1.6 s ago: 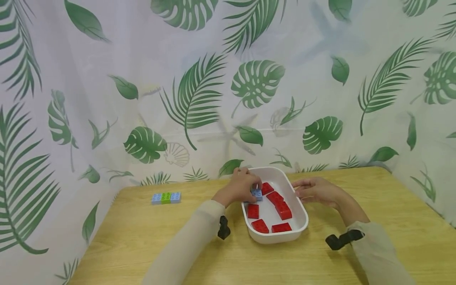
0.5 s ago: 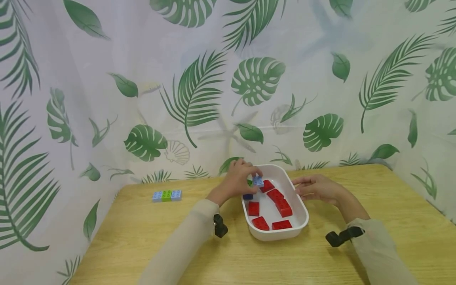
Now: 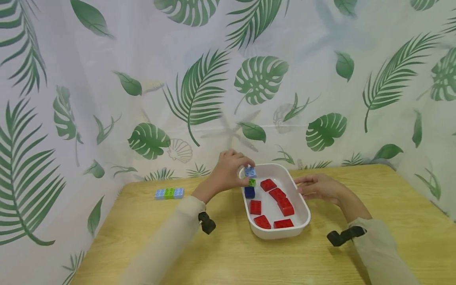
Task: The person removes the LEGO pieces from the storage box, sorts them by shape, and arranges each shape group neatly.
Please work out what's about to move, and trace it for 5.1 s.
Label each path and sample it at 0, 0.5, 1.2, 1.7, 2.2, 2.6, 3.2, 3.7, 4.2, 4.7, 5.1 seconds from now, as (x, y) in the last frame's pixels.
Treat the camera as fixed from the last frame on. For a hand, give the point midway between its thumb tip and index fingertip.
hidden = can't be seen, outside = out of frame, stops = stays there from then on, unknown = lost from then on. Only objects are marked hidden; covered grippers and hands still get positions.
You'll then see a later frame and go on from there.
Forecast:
light blue square LEGO brick: (250, 172) (218, 170) (195, 186) (189, 192) stops
left hand: (256, 171) (227, 170) (207, 184) (202, 188) (201, 188) (200, 189) (201, 187) (207, 179) (234, 172) (257, 174) (259, 178)

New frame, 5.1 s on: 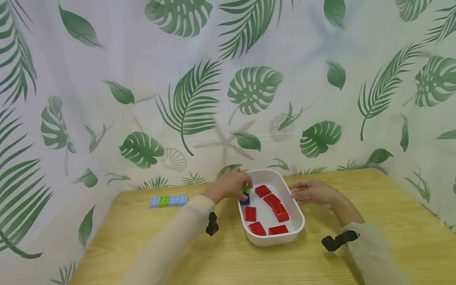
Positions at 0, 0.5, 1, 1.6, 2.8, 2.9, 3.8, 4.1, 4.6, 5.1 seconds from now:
dark blue square LEGO brick: (245, 200) (246, 204) (252, 203) (251, 203) (250, 193) (246, 192) (201, 192) (199, 196) (195, 200) (192, 200)
left hand: (254, 189) (256, 199) (261, 201) (259, 202) (259, 191) (256, 189) (212, 189) (210, 191) (205, 194) (202, 195)

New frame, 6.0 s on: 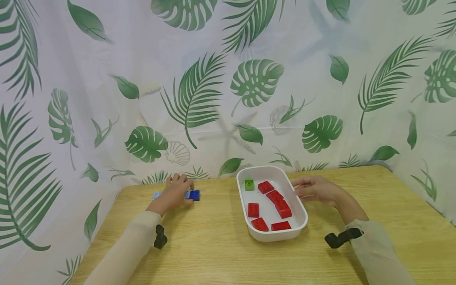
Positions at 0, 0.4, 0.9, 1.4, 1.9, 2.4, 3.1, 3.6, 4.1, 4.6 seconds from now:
left hand: (203, 191) (205, 189) (226, 178) (251, 176) (260, 179) (260, 180) (258, 182) (257, 184) (261, 184) (262, 183)

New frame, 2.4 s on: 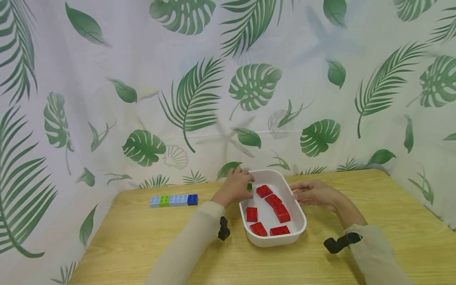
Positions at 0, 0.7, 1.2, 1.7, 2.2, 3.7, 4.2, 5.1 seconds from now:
lime green square LEGO brick: (249, 187) (250, 189) (251, 190) (253, 190) (255, 189) (236, 178) (212, 185) (207, 197)
left hand: (258, 184) (257, 186) (256, 187) (259, 188) (260, 186) (241, 175) (219, 182) (215, 192)

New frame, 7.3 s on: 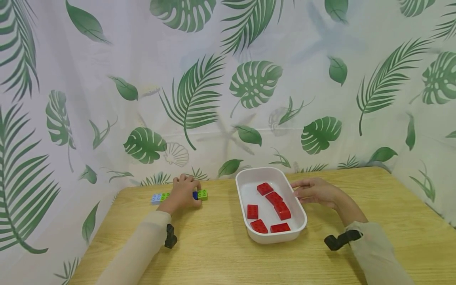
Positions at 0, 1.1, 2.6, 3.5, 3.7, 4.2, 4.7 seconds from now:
red rectangular LEGO brick: (252, 212) (252, 212) (254, 211) (255, 207) (257, 206) (257, 204) (258, 196)
left hand: (211, 192) (220, 182) (262, 204) (262, 204) (262, 205) (266, 200) (266, 193)

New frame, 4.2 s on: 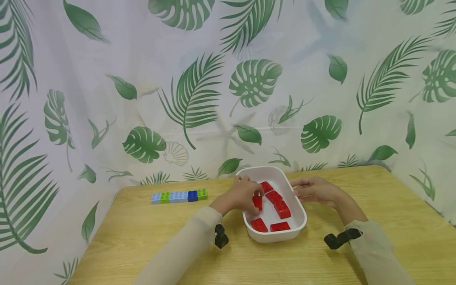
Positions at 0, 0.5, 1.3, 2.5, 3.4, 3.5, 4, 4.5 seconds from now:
red rectangular LEGO brick: (257, 203) (258, 195) (216, 182) (153, 210) stops
left hand: (266, 199) (266, 192) (228, 179) (169, 204) stops

